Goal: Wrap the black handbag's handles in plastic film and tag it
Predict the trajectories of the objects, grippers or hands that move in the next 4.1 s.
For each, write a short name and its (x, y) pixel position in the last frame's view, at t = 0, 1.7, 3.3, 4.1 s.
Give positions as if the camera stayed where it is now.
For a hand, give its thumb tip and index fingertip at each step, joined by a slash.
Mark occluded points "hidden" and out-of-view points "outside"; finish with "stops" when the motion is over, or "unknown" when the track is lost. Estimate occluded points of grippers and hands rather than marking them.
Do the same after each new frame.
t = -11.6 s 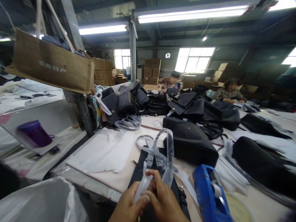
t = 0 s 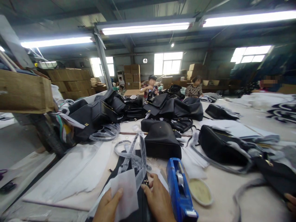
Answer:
black handbag with plastic-wrapped handles: (129, 185) (128, 179) (124, 183) (125, 181)
small white wrapping sheet: (125, 194) (149, 188) (149, 191) (152, 188)
left hand: (124, 187)/(124, 187) (154, 190)/(158, 181) (153, 190)/(157, 189) (161, 190)/(165, 192)
right hand: (148, 187)/(149, 176) (157, 177)/(157, 173) (161, 190)/(150, 184) (161, 189)/(153, 184)

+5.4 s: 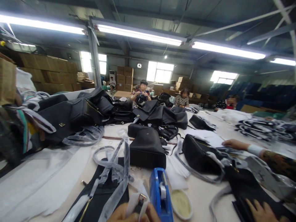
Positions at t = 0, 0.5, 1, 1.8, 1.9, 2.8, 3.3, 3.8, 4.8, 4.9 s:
black handbag with plastic-wrapped handles: hidden (104, 199) (103, 202) (105, 207) (105, 207) (104, 209) (108, 201) (108, 202) hidden hidden
small white wrapping sheet: hidden (139, 211) (136, 209) (144, 218) (145, 219) outside (132, 218) (132, 221) hidden hidden

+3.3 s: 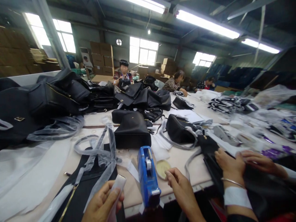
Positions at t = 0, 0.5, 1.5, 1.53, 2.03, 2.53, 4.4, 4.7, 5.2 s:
black handbag with plastic-wrapped handles: (90, 185) (90, 187) hidden hidden hidden (93, 178) (88, 185) (87, 186) (84, 186)
small white wrapping sheet: (117, 192) (118, 194) hidden hidden hidden (123, 189) (127, 191) (126, 191) (121, 189)
right hand: (164, 175)/(163, 181) (154, 178)/(156, 186) (160, 198)/(161, 209) (160, 198)/(161, 209) unknown

